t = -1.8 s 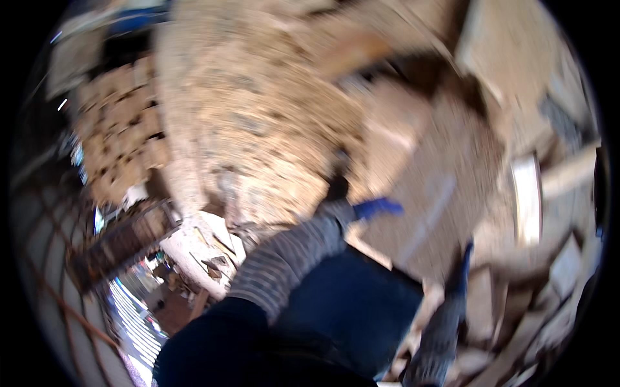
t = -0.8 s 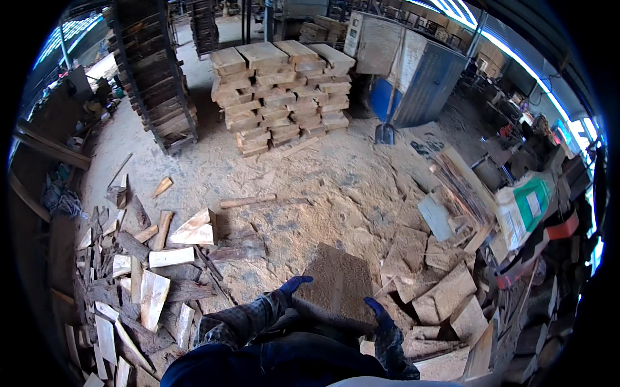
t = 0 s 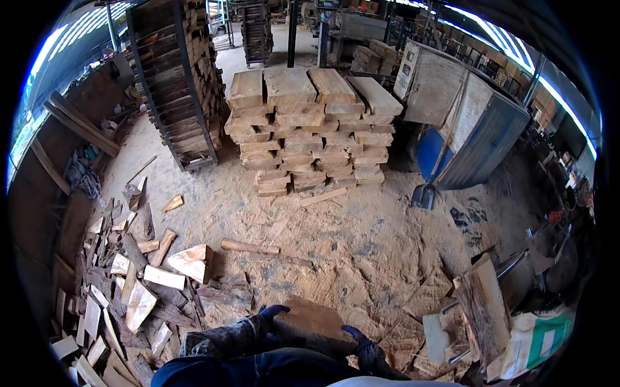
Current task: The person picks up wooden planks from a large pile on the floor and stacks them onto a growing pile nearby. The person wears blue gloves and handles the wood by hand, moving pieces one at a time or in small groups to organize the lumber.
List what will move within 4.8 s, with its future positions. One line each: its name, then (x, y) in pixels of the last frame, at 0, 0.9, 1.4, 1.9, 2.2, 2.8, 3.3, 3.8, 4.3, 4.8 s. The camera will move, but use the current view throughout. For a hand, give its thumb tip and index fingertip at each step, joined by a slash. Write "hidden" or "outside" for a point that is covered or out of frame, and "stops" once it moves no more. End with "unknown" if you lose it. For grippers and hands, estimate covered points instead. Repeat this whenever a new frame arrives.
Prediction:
thick slab with white mark: (312, 324) (292, 85) stops
long sawdust-covered plank: hidden hidden outside outside outside outside outside outside outside (491, 345)
pale flat plank: hidden hidden outside outside outside outside outside outside outside (484, 341)
left hand: (288, 318)/(292, 314) (303, 203)/(305, 207) (278, 251)/(276, 250) (314, 348)/(314, 347) (314, 359)/(313, 353) outside outside outside outside (490, 292)/(485, 288)
right hand: (343, 329)/(337, 326) (335, 204)/(332, 207) (298, 362)/(290, 364) (239, 373)/(231, 369) (235, 379)/(230, 373) outside outside outside outside (452, 385)/(458, 379)

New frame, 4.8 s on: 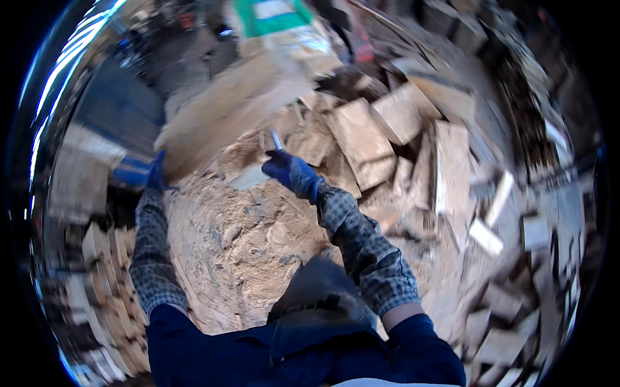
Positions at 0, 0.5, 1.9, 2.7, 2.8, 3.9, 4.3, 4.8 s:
long sawdust-covered plank: (232, 111) (213, 118) hidden (207, 122) stops
wide sawdust-covered slab: (451, 166) (451, 166) (434, 172) (439, 183) (438, 189) (235, 324) (216, 292) (134, 278)
left hand: (164, 154)/(170, 152) (199, 140)/(185, 128) (404, 171)/(412, 183) (418, 201)/(416, 205) (415, 207)/(414, 212) (237, 333)/(248, 330) (213, 294)/(220, 302) (125, 275)/(132, 278)
right hand: (265, 169)/(264, 155) (395, 324)/(393, 331) (457, 183)/(454, 182) (463, 213)/(456, 214) (463, 219)/(456, 220) (252, 287)/(258, 288) (233, 265)/(240, 269) (148, 260)/(155, 264)

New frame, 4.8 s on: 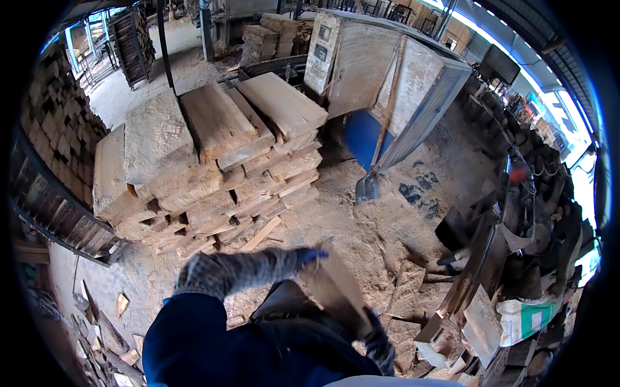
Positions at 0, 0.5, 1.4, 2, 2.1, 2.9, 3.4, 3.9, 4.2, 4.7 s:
wide sawdust-covered slab: (337, 290) (293, 108) (282, 100) (279, 101) (279, 101) (279, 101) (279, 101) (279, 101) (279, 101) hidden
long smooth slab: (281, 102) (281, 102) (281, 102) (295, 107) (289, 108) hidden hidden hidden hidden hidden
left hand: (325, 255)/(319, 263) (261, 132)/(252, 129) (287, 139)/(282, 118) (304, 102)/(302, 94) (308, 93)/(303, 90) (305, 94)/(292, 95) (307, 135)/(318, 120) (302, 145)/(312, 134) (293, 231)/(299, 232) (341, 296)/(336, 288)
right hand: (367, 309)/(355, 307) (344, 126)/(344, 125) (310, 111)/(314, 114) (322, 111)/(318, 116) (322, 108)/(317, 113) (321, 112)/(316, 113) (344, 226)/(342, 233) (307, 280)/(299, 284) (281, 331)/(273, 334) (277, 373)/(271, 369)

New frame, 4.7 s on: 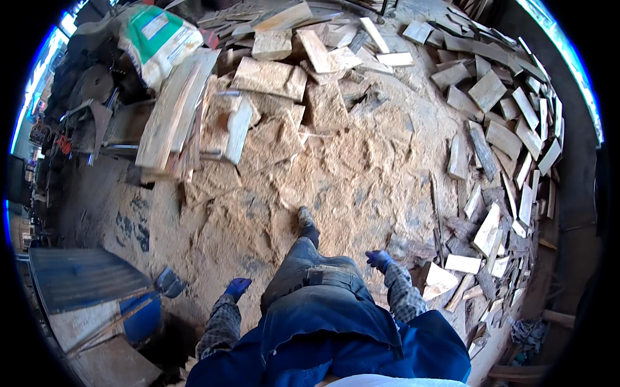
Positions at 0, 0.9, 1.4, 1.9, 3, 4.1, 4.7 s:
wide reddish plank: (315, 50) (315, 50) (315, 50) (315, 50) (343, 48) (335, 60) (348, 47)
small bark offcut: hidden (364, 67) (364, 67) (364, 67) (364, 67) (360, 83) (418, 87)
left hand: (253, 279)/(252, 283) (305, 171)/(298, 179) (349, 119)/(342, 121) (316, 68)/(305, 68) (342, 59)/(335, 64) (342, 80)/(338, 83) (350, 60)/(346, 67)
right hand: (367, 250)/(367, 255) (411, 169)/(411, 174) (419, 126)/(422, 128) (400, 101)/(400, 94) (419, 110)/(418, 112) (377, 110)/(374, 109) (439, 112)/(440, 112)

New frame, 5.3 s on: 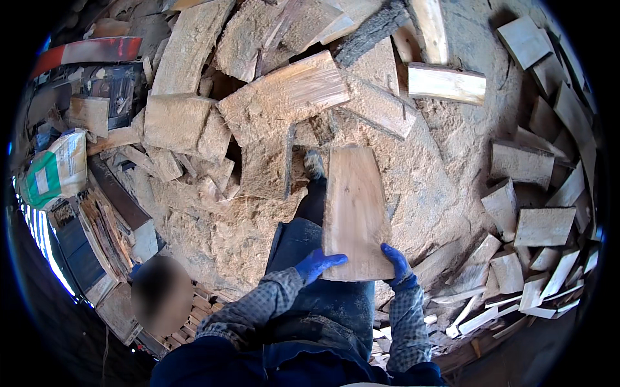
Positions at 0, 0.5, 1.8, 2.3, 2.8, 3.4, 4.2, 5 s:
wide reddish plank: (356, 213) (328, 178) (322, 148) (325, 153) (309, 152) (328, 124) (349, 122) (353, 124)
narrow tan plank: (378, 106) (378, 106) (378, 106) (378, 106) (355, 92) (306, 166) (312, 169) (307, 165)
dark bark slab: (371, 34) (371, 34) (371, 34) (371, 34) (371, 34) (371, 34) (392, 63) hidden
half-dusted wide plank: (284, 97) (291, 97) (323, 15) stops
left hand: (344, 255)/(344, 251) (245, 129)/(241, 138) (279, 234)/(301, 238) (300, 215)/(311, 217) (281, 200)/(293, 203) (274, 202)/(284, 197) (278, 186)/(290, 191) (282, 164)/(287, 178)
right hand: (388, 248)/(374, 245) (348, 226)/(348, 225) (344, 183)/(341, 192) (418, 140)/(419, 142) (389, 117)/(391, 112) (320, 169)/(322, 160) (403, 75)/(398, 78) (418, 83)/(414, 62)

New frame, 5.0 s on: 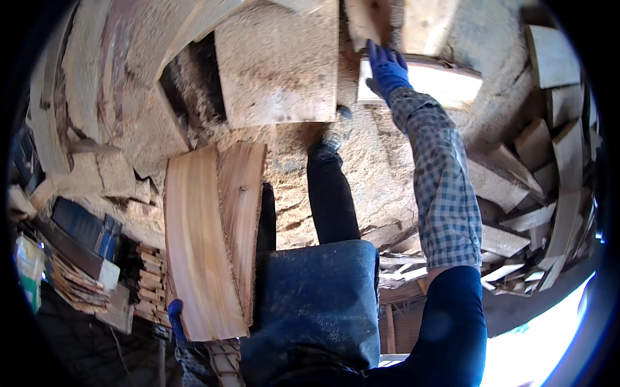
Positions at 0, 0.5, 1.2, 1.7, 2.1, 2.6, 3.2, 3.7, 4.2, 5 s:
wide reddish plank: (242, 213) (242, 205) (214, 231) (235, 226) (276, 308) (485, 348) hidden hidden hidden hidden
narrow tan plank: (203, 244) (217, 237) (218, 286) (226, 271) hidden hidden hidden hidden hidden hidden
short white plank: (424, 84) (451, 188) (186, 252) (203, 244) (269, 271) (555, 275) hidden hidden hidden hidden
left hand: (177, 304)/(188, 282) (191, 291)/(197, 280) (161, 264)/(181, 254) (180, 259)/(189, 239) (229, 285)/(236, 259) (519, 359)/(521, 315) unknown
right hand: (371, 77)/(372, 43) (418, 208)/(413, 188) (236, 311)/(213, 305) (219, 270)/(230, 253) (303, 288)/(292, 276) (544, 326)/(537, 306) unknown

